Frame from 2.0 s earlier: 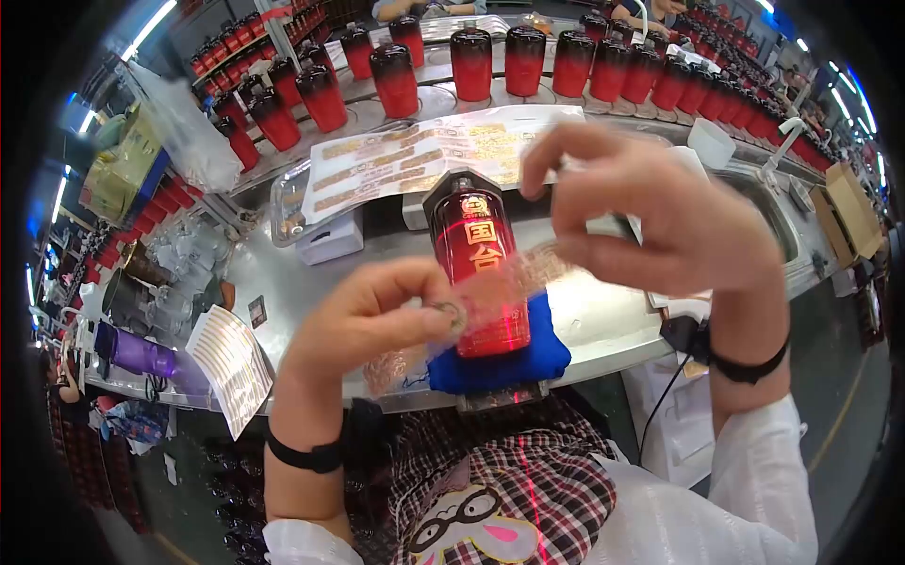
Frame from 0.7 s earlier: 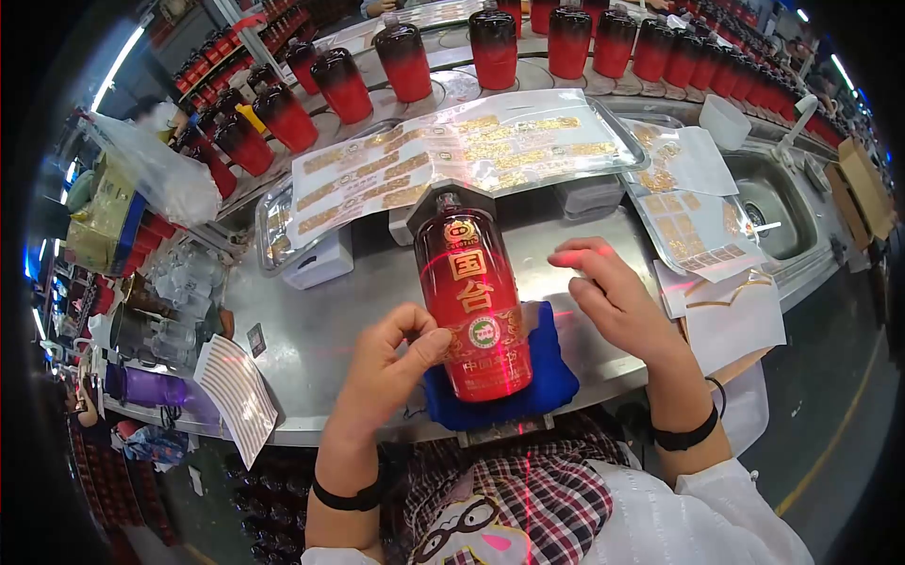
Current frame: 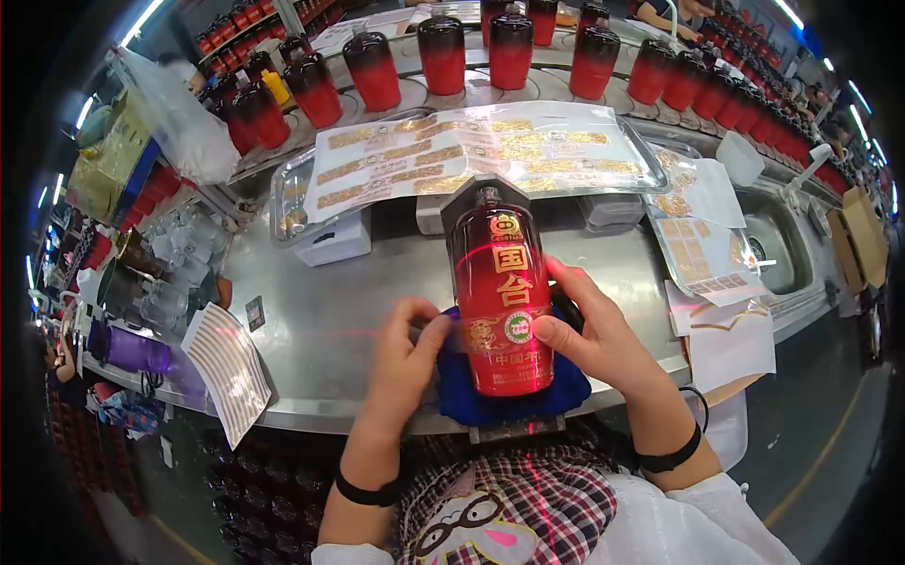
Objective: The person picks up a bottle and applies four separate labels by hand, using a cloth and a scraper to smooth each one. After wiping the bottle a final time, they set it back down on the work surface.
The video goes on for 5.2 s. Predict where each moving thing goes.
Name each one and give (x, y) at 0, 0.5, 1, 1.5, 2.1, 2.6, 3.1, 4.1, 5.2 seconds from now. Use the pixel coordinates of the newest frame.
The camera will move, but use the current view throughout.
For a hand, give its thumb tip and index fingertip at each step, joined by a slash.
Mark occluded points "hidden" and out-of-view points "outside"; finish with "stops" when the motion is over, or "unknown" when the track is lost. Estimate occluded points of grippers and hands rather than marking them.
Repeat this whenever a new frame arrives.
dark green scraper: (564, 308) (567, 317) (567, 318) hidden hidden hidden (606, 330) (592, 318) (598, 335)
left hand: (447, 322)/(440, 320) (521, 392)/(482, 333) (527, 383)/(467, 313) (520, 397)/(460, 310) (520, 387)/(489, 317) (525, 384)/(497, 313) (525, 384)/(500, 312) (524, 381)/(509, 315) (527, 388)/(497, 317)
right hand: (533, 328)/(545, 258) (542, 330)/(548, 263) (538, 331)/(547, 262) (551, 359)/(568, 281) (539, 387)/(548, 314) (540, 388)/(548, 317) (587, 338)/(596, 287) (597, 343)/(599, 300) (587, 350)/(590, 324)

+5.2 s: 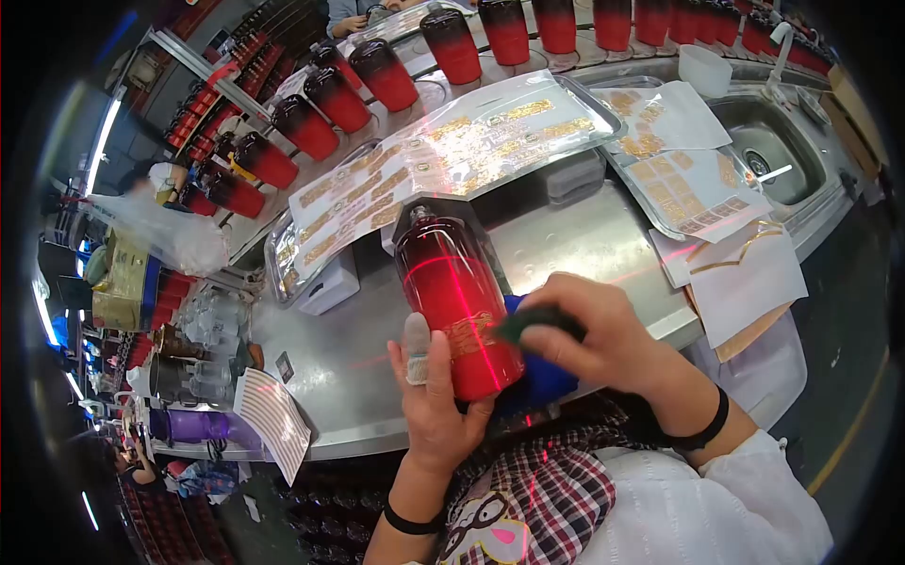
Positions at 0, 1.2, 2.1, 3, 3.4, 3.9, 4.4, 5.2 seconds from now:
gold patterned label strip: (471, 333) (470, 330) (474, 332) (442, 347) (481, 332) (458, 341) stops
dark green scraper: (537, 325) (537, 330) (520, 311) (522, 320) (511, 309) (474, 308) (460, 243) (460, 316)
left hand: (499, 386)/(440, 330) (475, 321)/(434, 288) (459, 322)/(417, 284) (514, 384)/(488, 328) (493, 380)/(467, 333) (485, 385)/(417, 348) (493, 403)/(421, 355) (490, 388)/(393, 335)
right hand: (528, 343)/(527, 315) (522, 312)/(517, 302) (532, 338)/(495, 303) (519, 299)/(520, 282) (513, 317)/(512, 293) (477, 321)/(470, 296) (454, 261)/(459, 239) (465, 320)/(457, 295)

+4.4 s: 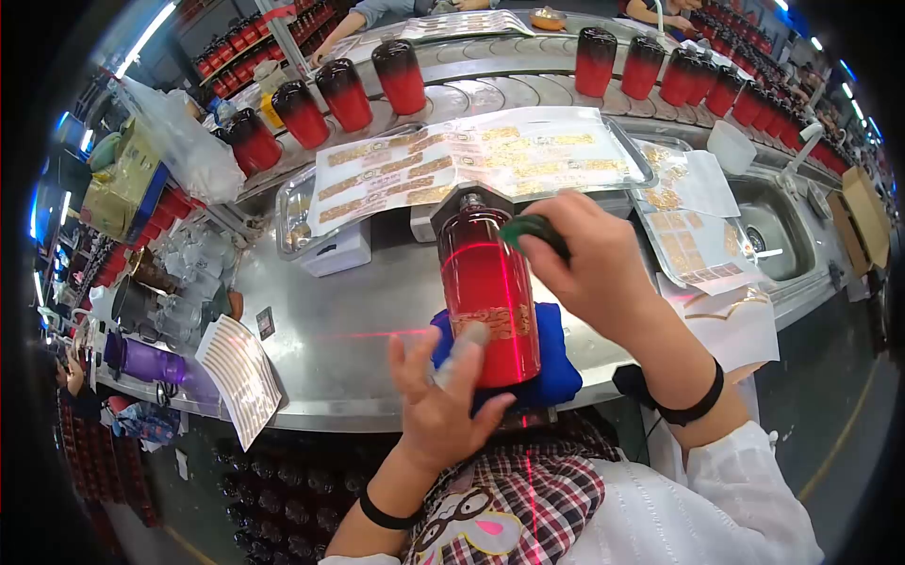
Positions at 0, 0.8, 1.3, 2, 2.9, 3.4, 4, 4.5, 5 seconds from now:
dark green scraper: (532, 233) (511, 301) (530, 258) (499, 381) (512, 383) (514, 408) (555, 321) (552, 327) (565, 321)
left hand: (509, 395)/(461, 331) (504, 381)/(428, 307) (507, 379)/(428, 300) (509, 382)/(440, 306) (505, 382)/(436, 305) (508, 386)/(441, 308) (474, 312)/(449, 280) (489, 309)/(449, 281) (432, 320)/(432, 280)
right hand: (523, 248)/(530, 230) (514, 306)/(514, 281) (530, 263)/(538, 244) (531, 390)/(507, 371) (519, 382)/(494, 353) (513, 407)/(495, 386) (553, 307)/(556, 297) (552, 311)/(554, 303) (566, 309)/(567, 298)

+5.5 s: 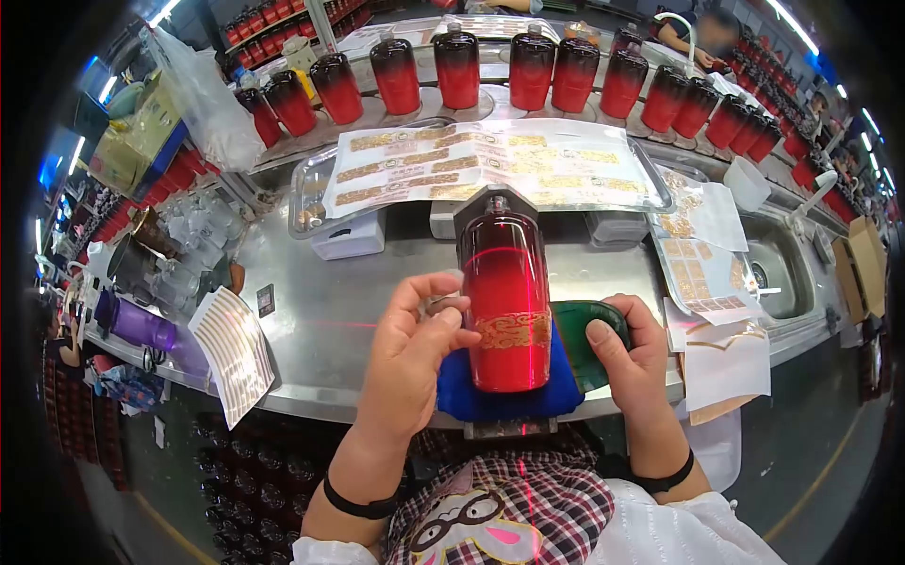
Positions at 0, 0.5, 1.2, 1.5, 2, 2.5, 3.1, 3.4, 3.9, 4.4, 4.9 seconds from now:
left hand: (454, 310)/(458, 280) (471, 329)/(463, 322) (474, 330)/(460, 316) (470, 337)/(461, 317) (476, 335)/(473, 325) (474, 331)/(467, 323) (491, 329)/(476, 329) (487, 325)/(474, 324) (480, 322)/(468, 321) stops
right hand: (591, 325)/(592, 314) (589, 330)/(589, 319) (587, 343)/(569, 308) (581, 348)/(565, 310) (579, 350)/(559, 314) (575, 355)/(558, 317) (567, 356)/(553, 317) (542, 381)/(539, 330) (535, 380)/(535, 323) (539, 376)/(544, 315) (537, 381)/(541, 322)

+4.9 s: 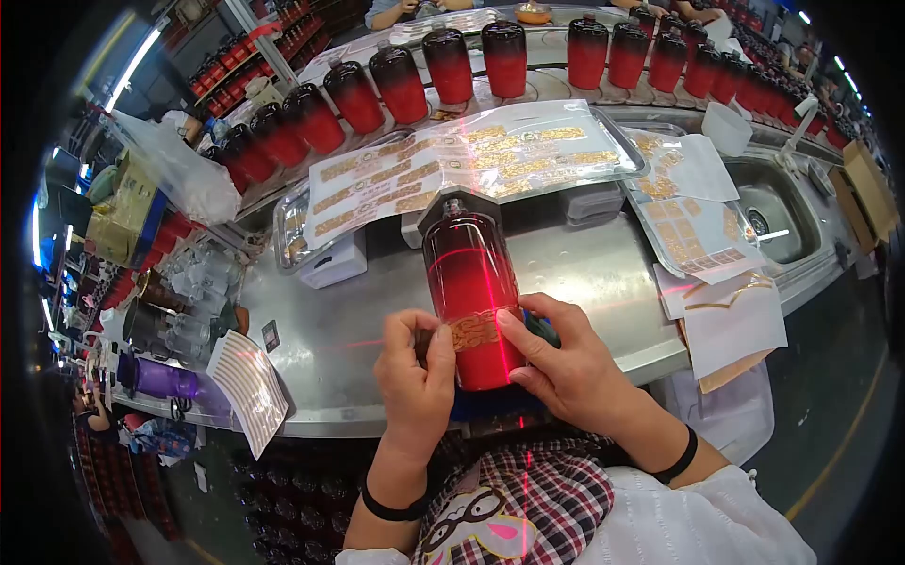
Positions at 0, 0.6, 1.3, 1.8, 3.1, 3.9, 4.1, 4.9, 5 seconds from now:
dark green scraper: (542, 329) (539, 328) (534, 321) (529, 315) (543, 313) (547, 268) (507, 378) (485, 335) (472, 390)
left hand: (441, 326)/(430, 322) (438, 327)/(427, 320) (511, 388)/(438, 319) (510, 385)/(465, 339) (510, 387)/(467, 334) (496, 384)/(432, 331) (492, 382)/(426, 328) stops
right hand: (513, 374)/(502, 317) (513, 370)/(497, 318) (516, 370)/(515, 305) (524, 329)/(528, 301) (535, 302)/(543, 284) (538, 276)/(545, 251) (519, 366)/(503, 346) (505, 355)/(489, 333) (487, 404)/(469, 383)

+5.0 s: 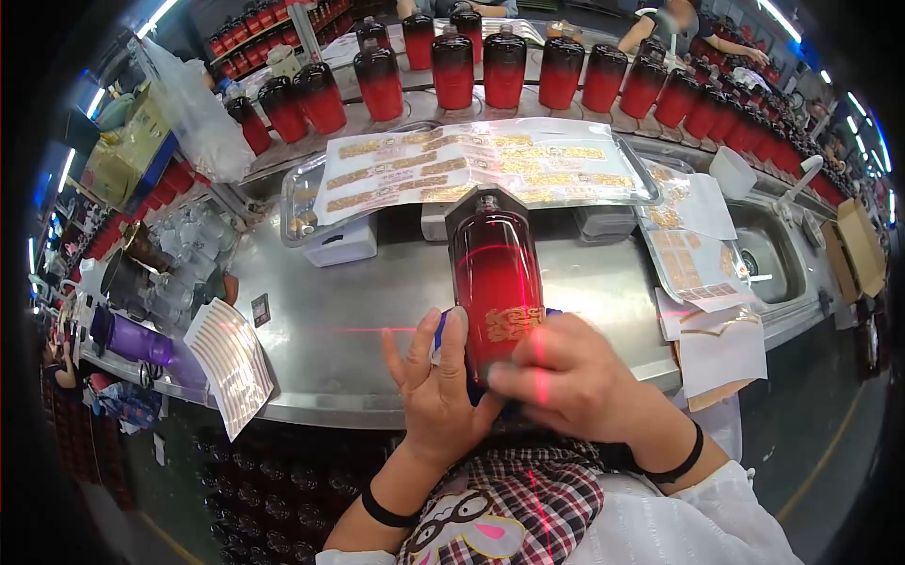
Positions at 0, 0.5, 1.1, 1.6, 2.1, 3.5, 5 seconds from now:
gold patterned label strip: (512, 323) (503, 325) (508, 320) (496, 326) (512, 324) (491, 303) (487, 313)
dark green scraper: (506, 384) (531, 330) (574, 330) (560, 338) (565, 341) hidden (625, 350)
left hand: (511, 381)/(451, 317) (524, 378)/(478, 316) (510, 382)/(449, 312) (519, 385)/(457, 315) (529, 388)/(513, 302) (579, 330)/(573, 288) (498, 400)/(483, 357)
right hand: (516, 399)/(508, 376) (535, 350)/(538, 324) (571, 310)/(573, 307) (560, 319)/(561, 316) (564, 322)/(565, 321) unknown

